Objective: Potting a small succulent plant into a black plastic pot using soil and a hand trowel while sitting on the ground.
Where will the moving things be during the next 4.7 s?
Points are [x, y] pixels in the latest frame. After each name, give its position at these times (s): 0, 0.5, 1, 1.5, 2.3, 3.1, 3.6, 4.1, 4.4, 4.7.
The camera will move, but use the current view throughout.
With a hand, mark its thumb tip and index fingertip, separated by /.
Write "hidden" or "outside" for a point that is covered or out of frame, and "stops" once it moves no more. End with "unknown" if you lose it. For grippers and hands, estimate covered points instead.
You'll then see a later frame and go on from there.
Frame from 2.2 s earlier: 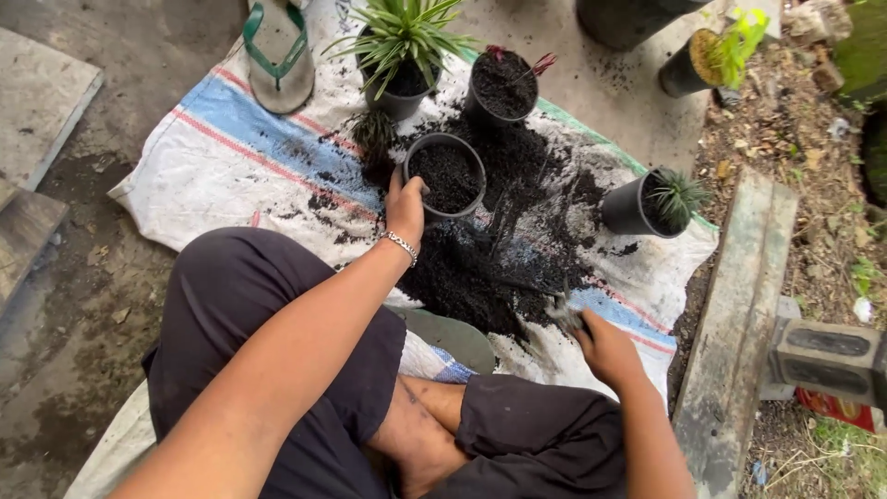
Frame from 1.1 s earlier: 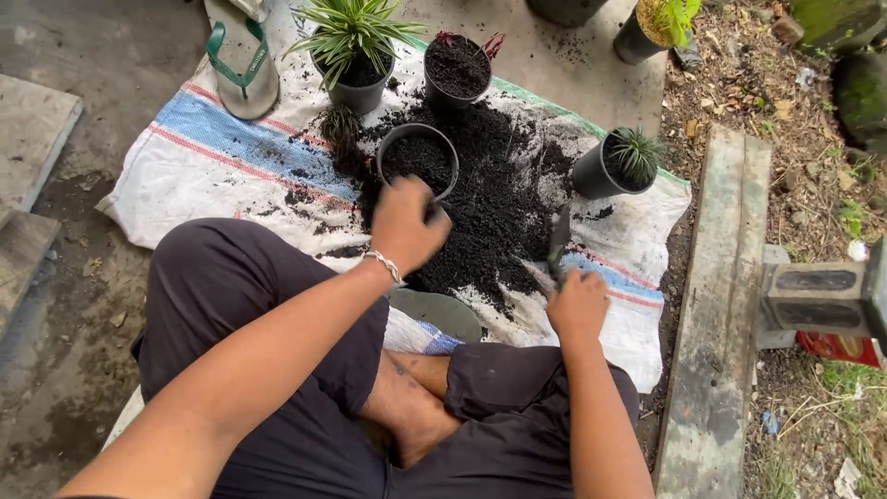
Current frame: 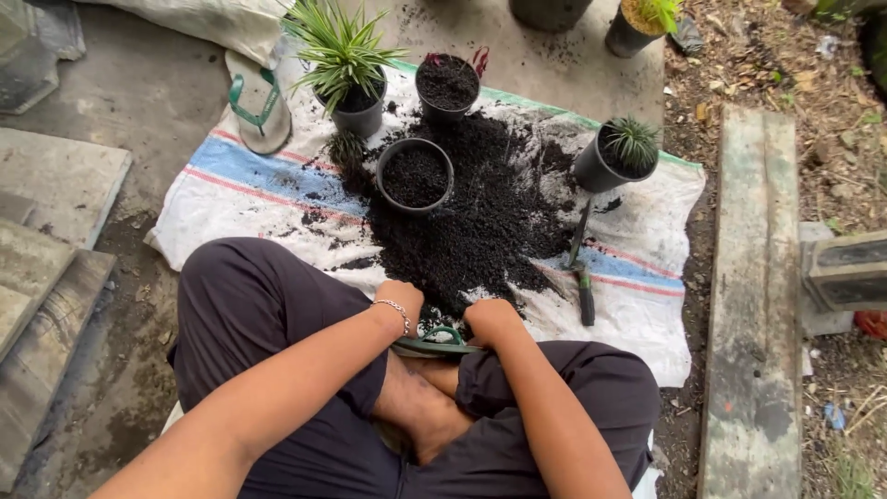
hand trowel with green and black handle: [581, 263] [581, 263] [581, 263] [581, 263] [581, 263] [581, 263] [581, 263] [550, 231] [561, 225] [508, 218]
white woven sack with blue and red stripes: [432, 211] [436, 206] [440, 204] [453, 189] [452, 191] [445, 208] [432, 211] stops
left hand: [406, 318]/[401, 314] [415, 293]/[411, 292] [410, 267]/[417, 253] [405, 209]/[409, 203] [402, 208]/[407, 200] [427, 259]/[438, 241] [445, 265]/[440, 246] [417, 258]/[409, 239] [415, 238]/[372, 205] [443, 232]/[392, 210]
right hand: [474, 345]/[480, 329] [480, 315]/[491, 306] [508, 302]/[511, 287] [546, 264]/[541, 254] [545, 273]/[544, 267] [513, 286]/[516, 276] [534, 279]/[532, 263] [557, 277]/[584, 274] [571, 277]/[590, 277] [518, 277]/[529, 274]

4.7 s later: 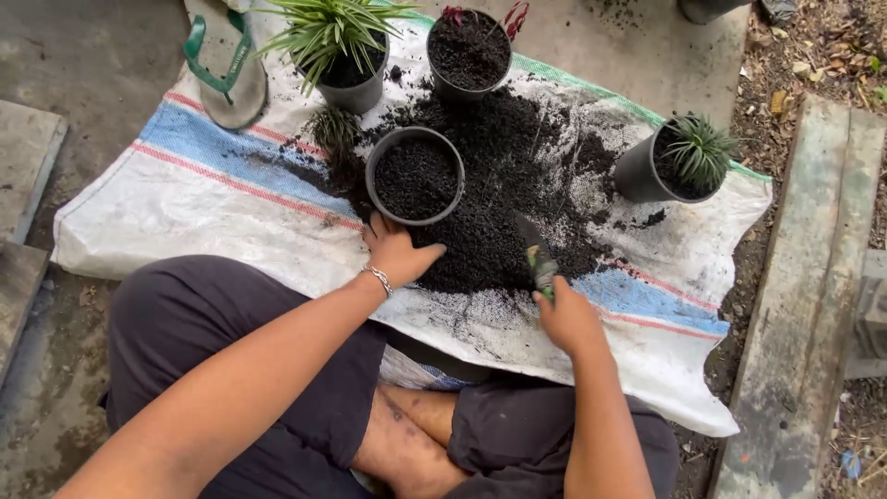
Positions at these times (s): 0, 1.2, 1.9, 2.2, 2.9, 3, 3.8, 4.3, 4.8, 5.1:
hand trowel with green and black handle: [539, 262] [523, 271] [554, 257] [521, 274] [534, 261] [531, 242] [488, 291] [529, 257] [488, 284] [503, 251]
left hand: [452, 245]/[390, 207] [483, 239]/[451, 234] [489, 285]/[465, 212] [455, 305]/[471, 223] [473, 246]/[461, 207] [473, 252]/[454, 207] [482, 218]/[463, 221] [471, 239]/[433, 214] [486, 218]/[461, 219] [479, 215]/[481, 202]
right hand: [536, 298]/[548, 290] [534, 313]/[539, 311] [531, 312]/[536, 307] [535, 318]/[542, 311] [549, 288]/[560, 283] [546, 277]/[557, 283] [509, 312]/[518, 316] [538, 289]/[551, 293] [526, 305]/[530, 322] [544, 283]/[535, 294]

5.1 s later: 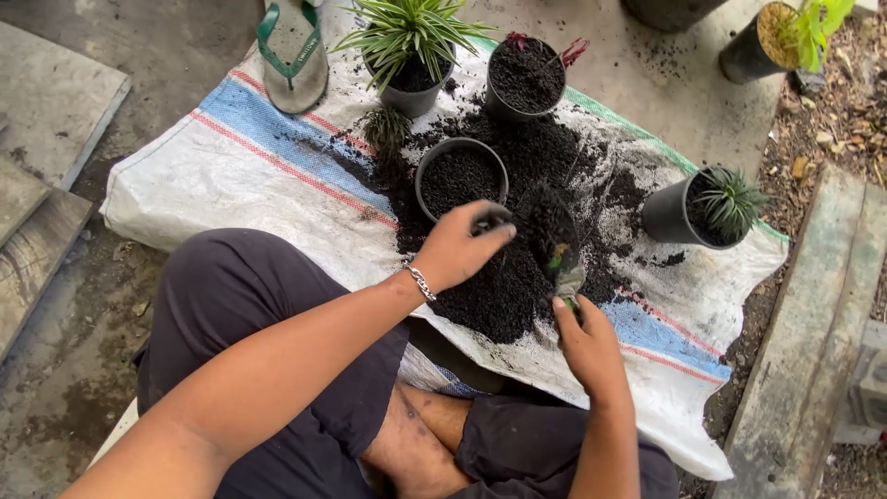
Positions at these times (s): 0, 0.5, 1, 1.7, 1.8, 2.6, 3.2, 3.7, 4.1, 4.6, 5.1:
hand trowel with green and black handle: [561, 261] [582, 251] [531, 333] [542, 274] [528, 251] [510, 284] [561, 256] [569, 256] [504, 295] [557, 231] [518, 255]
black plastic pot of soil without a plant: [462, 182] [462, 182] [462, 182] [462, 182] [462, 182] [462, 182] [462, 182] [441, 188] [443, 172] stops
left hand: [506, 228]/[506, 216] [467, 196]/[426, 138] [473, 205]/[432, 138] [453, 157]/[456, 148] [417, 131]/[404, 121] [478, 230]/[440, 139] [469, 210]/[419, 155] [408, 168]/[408, 158] [422, 176]/[390, 165] [400, 149]/[392, 152] [473, 218]/[453, 159]
right hand: [558, 300]/[547, 310] [576, 286]/[588, 283] [527, 359]/[538, 337] [532, 306]/[528, 313] [520, 294]/[512, 305] [516, 324]/[523, 305] [560, 304]/[549, 303] [566, 292]/[573, 285] [533, 321]/[526, 337] [549, 281]/[564, 259] [514, 298]/[528, 277]

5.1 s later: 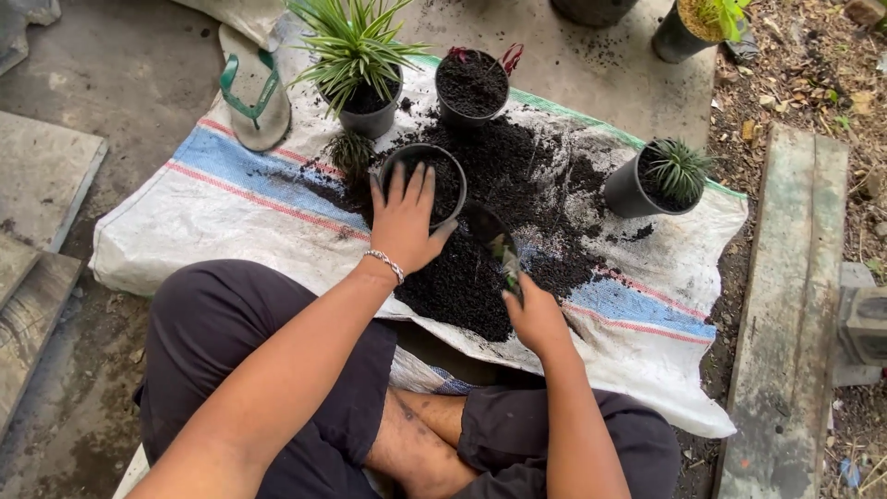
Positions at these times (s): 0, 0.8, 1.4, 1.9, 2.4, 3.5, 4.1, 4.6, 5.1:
hand trowel with green and black handle: [502, 255] [516, 241] [496, 246] [479, 291] [496, 204] [484, 287] [489, 203] [495, 275] [494, 270]
left hand: [454, 223]/[430, 171] [452, 216]/[418, 163] [449, 237]/[439, 180] [445, 249]/[439, 186] [456, 263]/[434, 194] [458, 254]/[442, 190] [456, 240]/[423, 164] [457, 234]/[440, 170] [451, 220]/[414, 159]
right hand: [502, 295]/[514, 276] [519, 284]/[510, 289] [501, 290]/[510, 277] [500, 324]/[501, 314] [490, 263]/[497, 241] [510, 322]/[509, 306] [491, 254]/[506, 233] [520, 318]/[518, 288] [522, 308]/[522, 298]

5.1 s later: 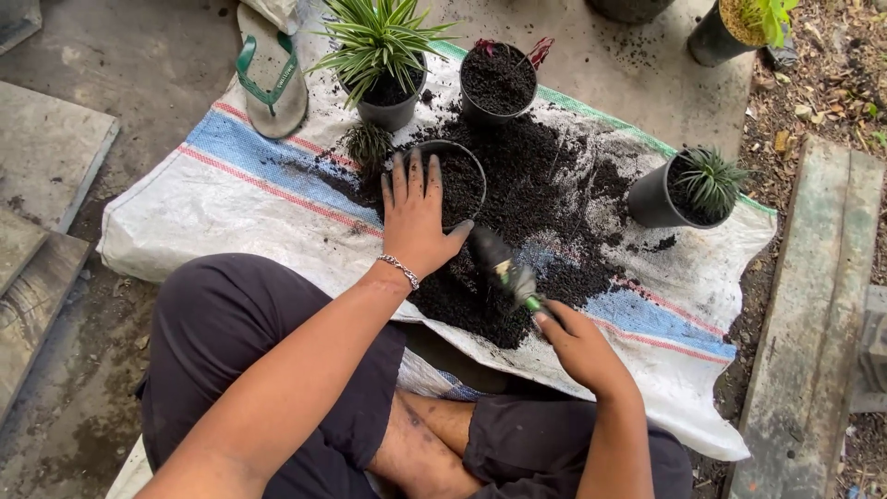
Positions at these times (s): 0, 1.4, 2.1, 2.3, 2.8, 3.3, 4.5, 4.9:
hand trowel with green and black handle: [510, 276] [563, 215] [557, 211] [558, 210] [554, 209] [560, 208] [566, 167] [538, 215]
left hand: [468, 222]/[433, 157] [453, 210]/[429, 155] [462, 201]/[439, 153] [465, 201]/[444, 157] [461, 204]/[447, 162] [460, 195]/[443, 158] [482, 230]/[430, 149] [482, 226]/[432, 144]
right hand: [538, 318]/[537, 306] [557, 264]/[571, 252] [551, 255]/[564, 249] [550, 256]/[562, 251] [546, 253]/[543, 254] [549, 248]/[540, 257] [575, 196]/[582, 188] [553, 248]/[556, 222]

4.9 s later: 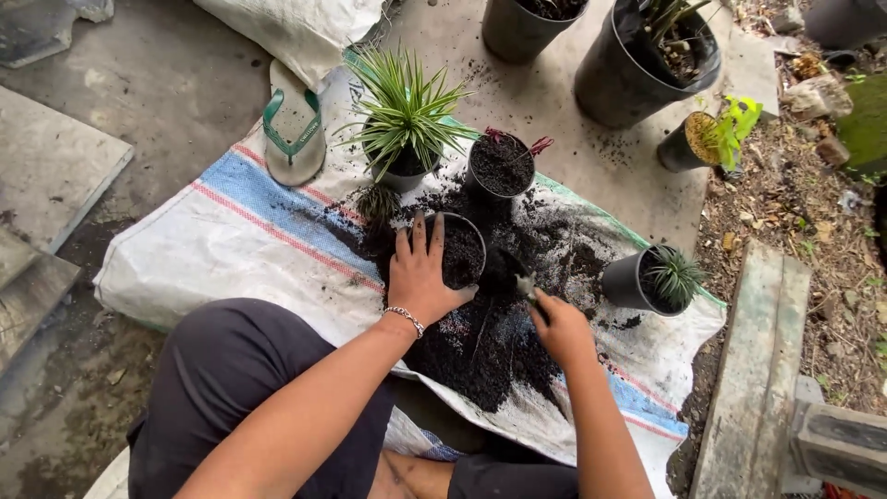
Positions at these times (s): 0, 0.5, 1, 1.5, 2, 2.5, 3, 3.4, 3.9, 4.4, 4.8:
hand trowel with green and black handle: [521, 283] [583, 277] [527, 326] [575, 359] [553, 334] [513, 323] [491, 356] [529, 341] [541, 300] [502, 355] [524, 334]
left hand: [475, 290]/[438, 213] [477, 291]/[441, 216] [477, 293]/[438, 213] [479, 292]/[440, 213] [478, 283]/[438, 209] [458, 320]/[421, 308] [465, 309]/[434, 310] [489, 282]/[488, 272] [416, 242]/[409, 223] [415, 240]/[388, 240] [426, 250]/[412, 242]
right hand: [533, 314]/[536, 290] [578, 310]/[591, 304] [539, 364]/[543, 345] [551, 403]/[573, 399] [533, 377]/[543, 379] [519, 367]/[528, 353] [504, 392]/[504, 380] [536, 375]/[527, 379] [527, 348]/[537, 331] [516, 400]/[514, 367] [542, 378]/[535, 364]

